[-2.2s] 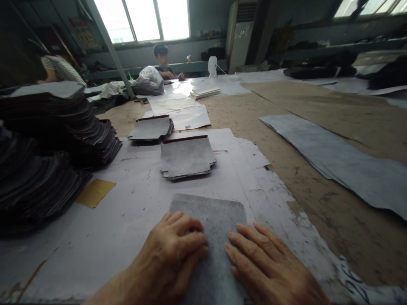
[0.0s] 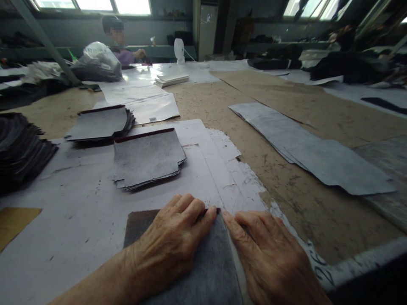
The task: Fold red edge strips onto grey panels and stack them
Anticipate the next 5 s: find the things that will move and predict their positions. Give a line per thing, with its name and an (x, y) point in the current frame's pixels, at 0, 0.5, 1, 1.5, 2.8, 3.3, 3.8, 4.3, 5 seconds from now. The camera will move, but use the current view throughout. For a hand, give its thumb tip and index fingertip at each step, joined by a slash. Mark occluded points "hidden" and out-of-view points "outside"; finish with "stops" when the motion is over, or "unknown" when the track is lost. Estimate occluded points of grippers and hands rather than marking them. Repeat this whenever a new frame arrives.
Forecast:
grey panel with red edge: (181, 267) (181, 264) (180, 270) (180, 268) (163, 266) (159, 263) (158, 259) stops
left hand: (199, 223)/(220, 210) (197, 223)/(220, 210) (174, 216)/(196, 210) (181, 220)/(196, 210) (157, 219)/(175, 215) (131, 216)/(152, 219) (137, 223)/(152, 222) (122, 218)/(140, 223) (113, 264)/(135, 247)
right hand: (246, 240)/(224, 217) (245, 232)/(220, 210) (241, 235)/(219, 213) (241, 224)/(215, 215) (186, 228)/(177, 214) (184, 221)/(167, 209) (163, 224)/(155, 219) (166, 220)/(147, 216) (169, 214)/(143, 207)

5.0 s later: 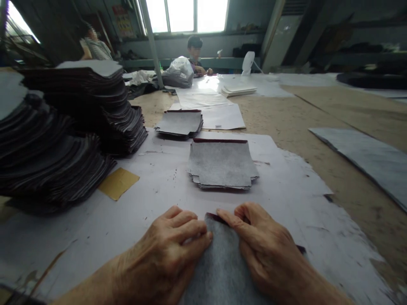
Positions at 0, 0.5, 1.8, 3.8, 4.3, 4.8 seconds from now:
grey panel with red edge: (238, 273) (239, 271) (239, 273) hidden (254, 258) (257, 231)
left hand: (198, 255)/(215, 249) (196, 255)/(216, 240) (195, 258)/(216, 236) unknown
right hand: (245, 231)/(218, 212) (241, 235)/(214, 214) (239, 234)/(207, 215) unknown

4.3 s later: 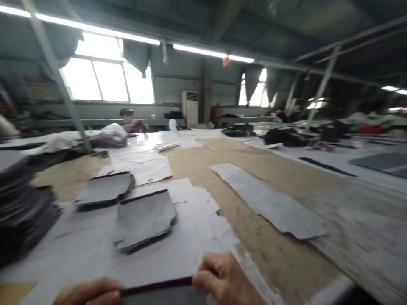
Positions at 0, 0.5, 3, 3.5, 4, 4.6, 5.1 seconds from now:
grey panel with red edge: (162, 296) (146, 267) (140, 216) stops
grey panel with red edge: (301, 220) (301, 220) (218, 265) outside outside outside outside
right hand: (196, 279)/(200, 291) (173, 209)/(181, 220) unknown

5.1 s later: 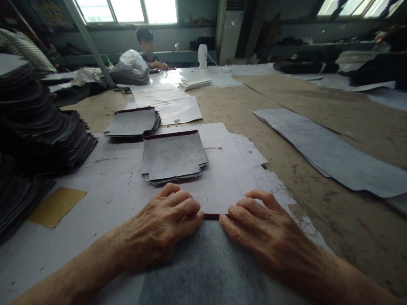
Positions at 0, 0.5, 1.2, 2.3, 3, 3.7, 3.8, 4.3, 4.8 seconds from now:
grey panel with red edge: (203, 267) (208, 269) (210, 263) (205, 271) (194, 269) (189, 263) (188, 263) (189, 261) (188, 254)
left hand: (191, 222)/(208, 220) (220, 226)/(234, 226) (218, 225)/(249, 217) (181, 217)/(204, 213) (177, 221)/(193, 217) (154, 217)/(174, 215) (155, 217)/(174, 217) (159, 223)/(176, 218) (140, 242)/(162, 240)
right hand: (238, 229)/(222, 223) (237, 229)/(226, 228) (282, 245)/(250, 224) (275, 229)/(246, 218) (216, 229)/(199, 222) (203, 224)/(186, 217) (201, 225)/(184, 217) (189, 222)/(176, 225) (187, 223)/(169, 214)

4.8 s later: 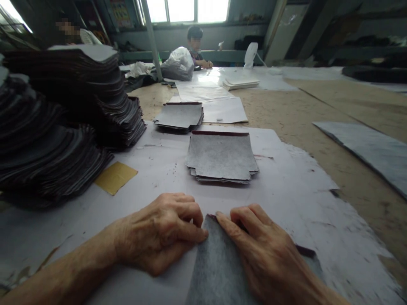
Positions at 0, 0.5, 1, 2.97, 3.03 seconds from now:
grey panel with red edge: (245, 273) (247, 270) (245, 270) (239, 237) (238, 239)
left hand: (191, 239)/(212, 245) (187, 241)/(199, 249) (185, 241)/(194, 248) unknown
right hand: (240, 235)/(218, 218) (240, 236)/(212, 216) (239, 234)/(209, 215) (284, 238)/(290, 254) (290, 231)/(292, 248)

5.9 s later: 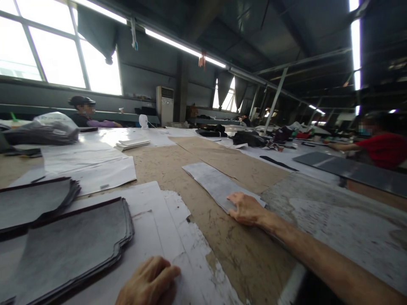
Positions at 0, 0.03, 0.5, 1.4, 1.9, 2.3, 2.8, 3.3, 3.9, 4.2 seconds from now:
grey panel with red edge: (242, 200) (242, 200) (241, 196) (221, 239) outside hidden outside hidden hidden hidden
right hand: (226, 209)/(226, 202) (227, 210)/(227, 204) (238, 200)/(239, 195) (219, 276)/(212, 282) outside outside outside outside/(115, 304) outside outside

